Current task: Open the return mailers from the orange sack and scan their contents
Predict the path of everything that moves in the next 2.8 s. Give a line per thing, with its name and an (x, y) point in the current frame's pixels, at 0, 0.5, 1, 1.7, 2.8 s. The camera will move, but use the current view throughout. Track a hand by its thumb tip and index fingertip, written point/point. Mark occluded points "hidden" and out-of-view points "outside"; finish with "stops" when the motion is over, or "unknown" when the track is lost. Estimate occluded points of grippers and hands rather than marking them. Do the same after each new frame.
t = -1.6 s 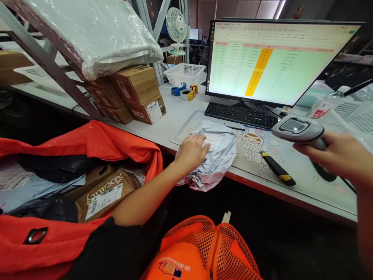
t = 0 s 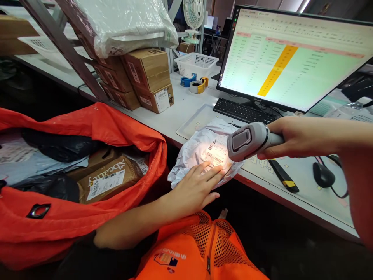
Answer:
crumpled white plastic mailer: (204, 156) (211, 152) (209, 149) (208, 148) (221, 147)
gray handheld barcode scanner: (254, 142) (302, 135) (322, 129) stops
black and yellow utility knife: (283, 175) (283, 175) (283, 175) (283, 175) (251, 155)
left hand: (218, 195)/(226, 174) (215, 187)/(220, 155) (209, 162)/(219, 146) (211, 163)/(219, 146) (204, 131)/(201, 137)
right hand: (256, 157)/(267, 149) (287, 150)/(293, 149) (284, 131)/(285, 125) (263, 126)/(266, 122) (256, 164)/(246, 151)

